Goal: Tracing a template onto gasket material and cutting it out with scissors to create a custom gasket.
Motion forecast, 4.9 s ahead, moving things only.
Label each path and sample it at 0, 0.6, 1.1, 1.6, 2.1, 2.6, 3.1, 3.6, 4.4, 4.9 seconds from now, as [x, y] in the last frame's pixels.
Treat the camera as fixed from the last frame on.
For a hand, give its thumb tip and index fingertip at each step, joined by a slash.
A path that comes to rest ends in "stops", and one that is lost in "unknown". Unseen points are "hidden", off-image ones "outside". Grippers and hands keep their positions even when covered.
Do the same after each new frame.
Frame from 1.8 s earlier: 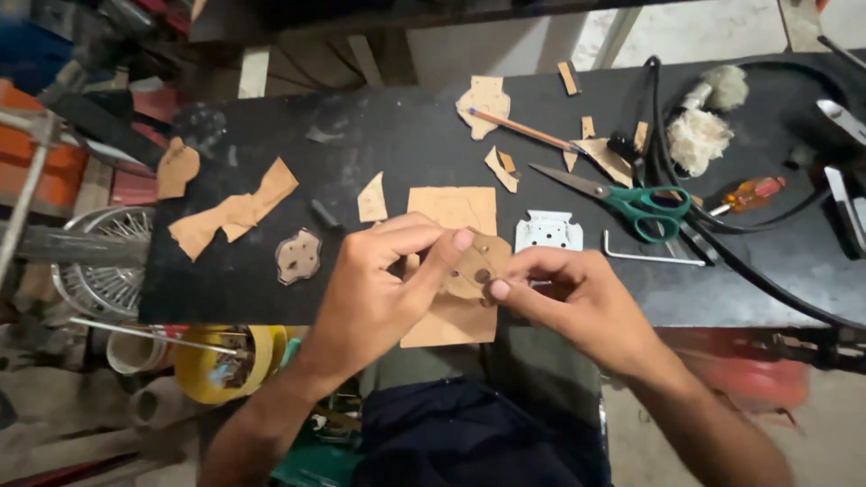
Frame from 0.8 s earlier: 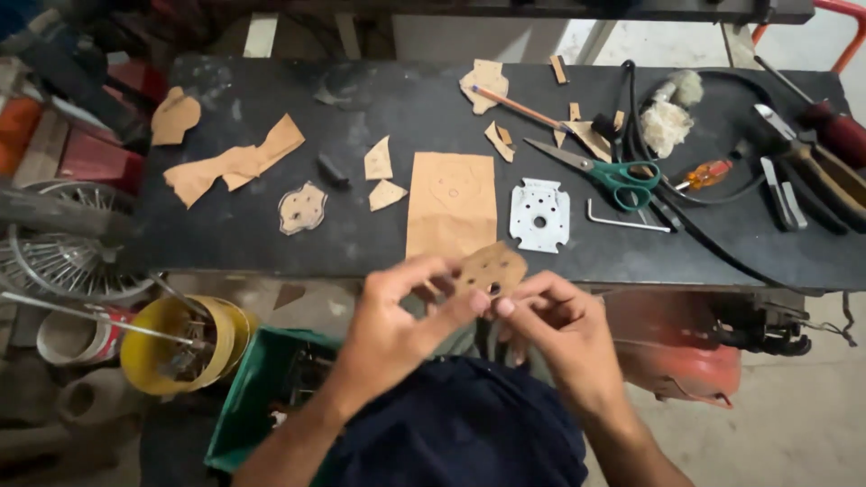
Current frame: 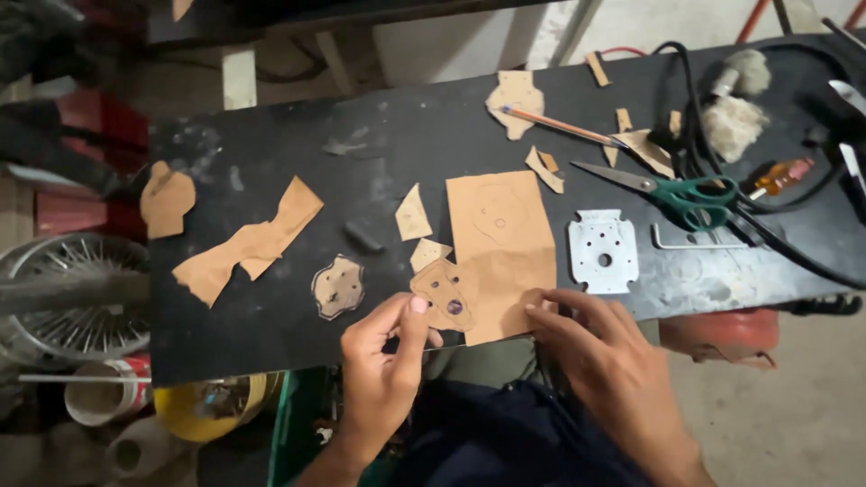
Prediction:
brown cut-out gasket with holes: [444, 295] [429, 339] [411, 423] [324, 397] [331, 399] [505, 390] [507, 421] [508, 387] [540, 374] [542, 377]
rectangular sheet of brown gasket paper: [502, 254] [499, 265] [558, 194] [321, 241] [283, 235] stops
green-handled scissors: [666, 191] [666, 191] [666, 191] [666, 191] [666, 191] [656, 195] [773, 318] [608, 447] [605, 466] [593, 472]
left hand: [418, 302]/[434, 345] [409, 365]/[435, 397] [395, 469]/[434, 474] [291, 429]/[337, 442] [313, 410]/[347, 423] [507, 432]/[516, 403] [510, 458]/[508, 440] [511, 415]/[511, 403] [539, 399]/[526, 389] [538, 400]/[534, 394]
right hand: [547, 344]/[532, 310] [531, 347]/[528, 328] [627, 266]/[645, 277] [392, 288]/[349, 293] [414, 331]/[393, 296] [705, 238]/[701, 203] [753, 362]/[756, 313] outside/[582, 453] outside/[574, 469] outside/[566, 478]

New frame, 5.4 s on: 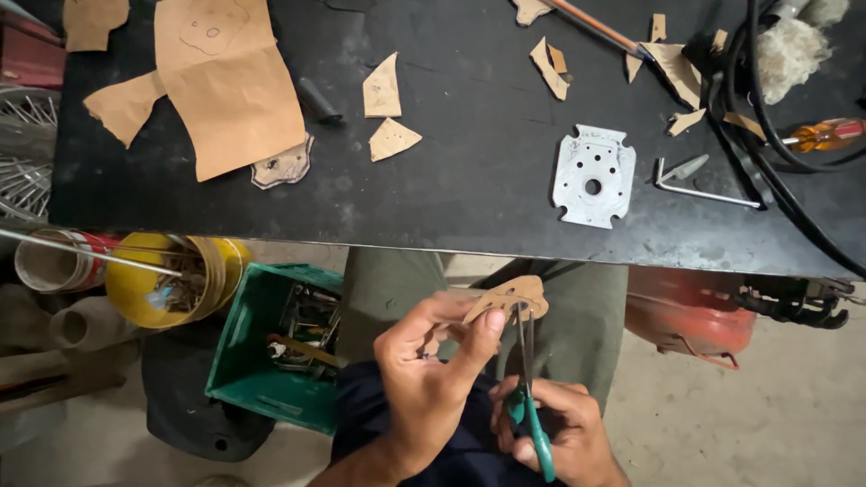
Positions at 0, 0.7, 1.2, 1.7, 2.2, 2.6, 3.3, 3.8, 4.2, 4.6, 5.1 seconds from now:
brown cut-out gasket with holes: [510, 299] [507, 297] [506, 297] [506, 204] [503, 169] [503, 169] [503, 169] [703, 97] [695, 105] stops
rectangular sheet of brown gasket paper: [229, 78] [229, 78] [229, 78] [229, 78] [229, 78] [234, 71] [6, 71] [441, 180] [498, 186] [488, 190] [488, 190]
green-handled scissors: [526, 392] [523, 388] [522, 389] [690, 346] [777, 156] [722, 118] [734, 134] stops
left hand: [494, 316]/[488, 315] [493, 312]/[490, 317] [491, 311]/[490, 316] [489, 201]/[476, 198] [333, 70]/[310, 34] [248, 54]/[160, 25] [3, 87]/outside [420, 147]/[372, 82] [480, 154]/[463, 104] [391, 88]/[390, 64] [347, 102]/[349, 89]
right hand: [510, 446]/[494, 397] [504, 434]/[496, 395] [503, 429]/[496, 395] [659, 376]/[669, 365] [838, 200]/[827, 172] [800, 181]/[748, 128] [543, 198]/[525, 114] [725, 55]/outside outside outside outside

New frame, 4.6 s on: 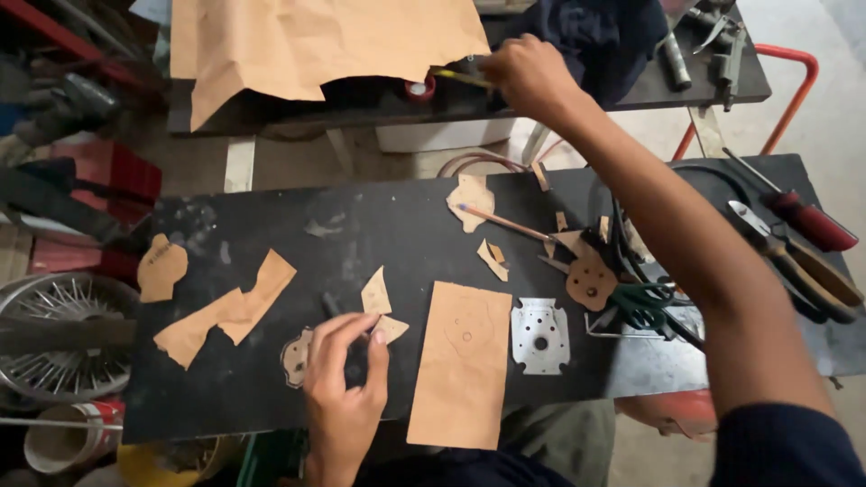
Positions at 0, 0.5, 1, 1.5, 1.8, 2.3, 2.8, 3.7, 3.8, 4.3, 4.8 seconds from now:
small flat metal template piece: hidden hidden hidden [494, 42] [494, 42] [507, 77] [493, 152] [461, 329] [462, 326] stops
left hand: [378, 336]/[376, 320] [349, 337]/[350, 328] [349, 336]/[349, 327] [349, 337]/[349, 327] [350, 337]/[350, 327] [345, 338]/[352, 326] [348, 340]/[353, 329] [400, 356]/[415, 335] [421, 360]/[429, 328] [442, 382]/[441, 301] [444, 376]/[454, 311]
right hand: [502, 75]/[493, 75] [474, 54]/[465, 38] [471, 38]/[464, 26] [507, 35]/[512, 34] [547, 53]/[537, 43] [513, 126]/[508, 77] [528, 96]/[518, 72] [488, 346]/[469, 328] [494, 358]/[469, 335] [467, 386]/[451, 336] [467, 386]/[458, 336]

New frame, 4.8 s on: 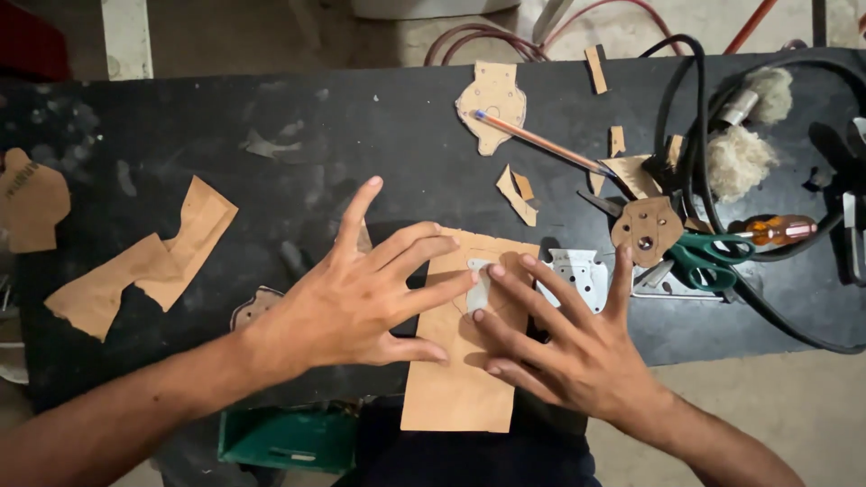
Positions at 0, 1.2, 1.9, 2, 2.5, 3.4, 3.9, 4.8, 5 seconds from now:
orange pen with blue end: [541, 143] [541, 143] [541, 143] [541, 143] [541, 143] [540, 158] [576, 207] [541, 241] [543, 242]
left hand: [454, 359]/[470, 275] [464, 368]/[476, 295] [460, 360]/[476, 301] [461, 359]/[474, 299] [466, 358]/[466, 305] [468, 352]/[448, 325] [459, 360]/[474, 306] stops
right hand: [481, 366]/[473, 307] [484, 362]/[475, 304] [488, 361]/[476, 305] [489, 360]/[476, 305] [489, 360]/[476, 308] [571, 184]/[568, 154] [534, 232]/[524, 224] [501, 255]/[503, 240] [511, 254]/[514, 242]

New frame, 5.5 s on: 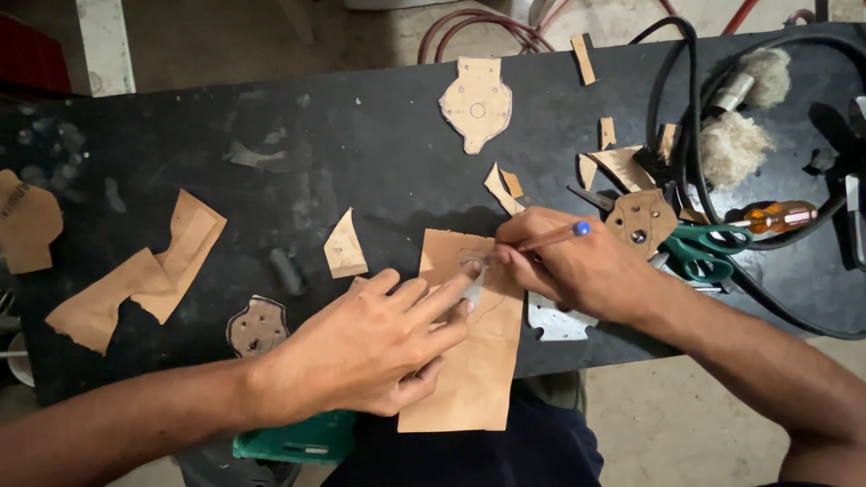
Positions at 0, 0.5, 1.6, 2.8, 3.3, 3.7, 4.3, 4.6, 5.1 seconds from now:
orange pen with blue end: [539, 241] [538, 246] [512, 305] [517, 299] [534, 253] [538, 241] [523, 239] [512, 244] [583, 278]
left hand: [440, 361]/[462, 308] [436, 362]/[460, 309] [431, 348]/[445, 312] [427, 346]/[449, 310] [431, 349]/[459, 304] [436, 360]/[466, 300] [432, 365]/[455, 303] [429, 365]/[455, 305] [430, 347]/[449, 313]
right hand: [503, 256]/[507, 244] [506, 263]/[511, 251] [477, 321]/[490, 310] [485, 314]/[492, 304] [501, 267]/[501, 260] [506, 258]/[508, 247] [486, 250]/[494, 247] [474, 262]/[470, 253] [524, 271]/[524, 263]

